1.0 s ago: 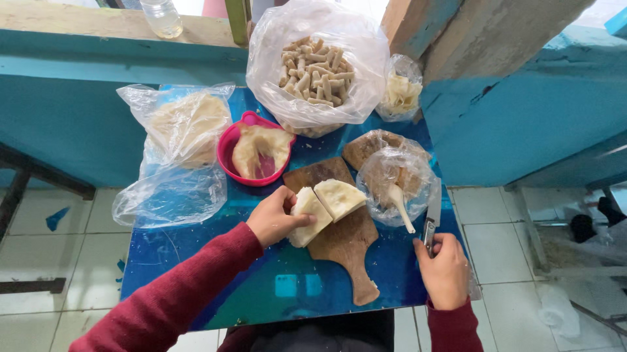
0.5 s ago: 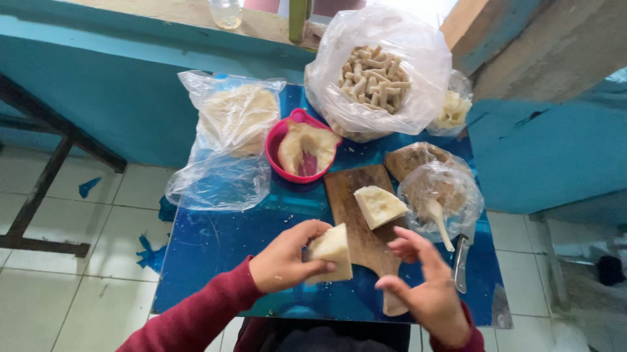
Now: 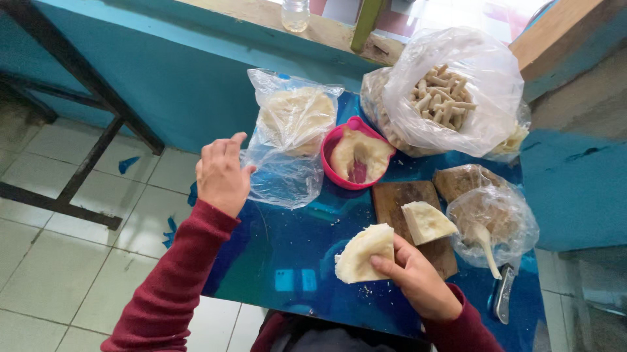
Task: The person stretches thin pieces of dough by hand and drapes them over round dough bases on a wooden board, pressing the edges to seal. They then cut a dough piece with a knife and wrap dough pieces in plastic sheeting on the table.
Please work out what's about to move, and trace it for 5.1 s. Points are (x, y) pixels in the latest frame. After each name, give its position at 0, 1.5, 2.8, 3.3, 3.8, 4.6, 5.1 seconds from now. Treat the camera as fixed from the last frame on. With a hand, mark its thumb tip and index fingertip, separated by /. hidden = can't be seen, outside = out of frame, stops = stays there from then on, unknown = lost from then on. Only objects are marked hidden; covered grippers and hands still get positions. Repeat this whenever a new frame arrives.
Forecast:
large wedge of stacked dough sheets: (363, 254) (273, 160) stops
wedge of stacked dough sheets: (427, 222) (419, 222) (427, 221) (427, 222) (443, 198) (317, 227) (303, 205)
left hand: (256, 163)/(246, 136) (281, 217)/(277, 197) (398, 229)/(404, 228) (402, 235)/(402, 230) (404, 235)/(404, 229) (315, 220)/(323, 214) (296, 192)/(298, 185)
right hand: (373, 260)/(363, 241) (409, 208)/(407, 185) (429, 246)/(421, 200) (432, 245)/(423, 202) (450, 206)/(446, 181) (381, 246)/(381, 211) (311, 163)/(289, 139)

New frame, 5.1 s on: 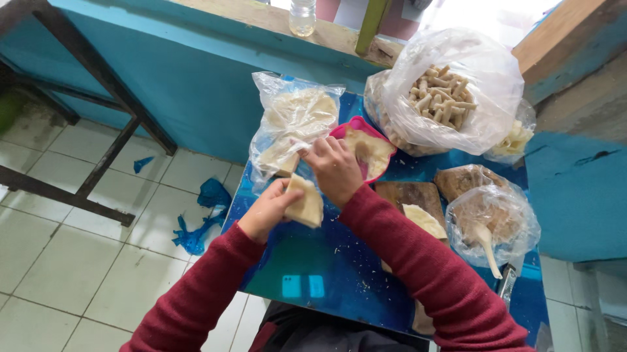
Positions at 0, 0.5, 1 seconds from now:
wedge of stacked dough sheets: (305, 201) (312, 173) (299, 161)
left hand: (298, 189)/(301, 182) (311, 166)/(305, 154) (306, 207)/(313, 178)
right hand: (312, 160)/(291, 136) (322, 176)/(304, 156) (317, 245)/(301, 229)

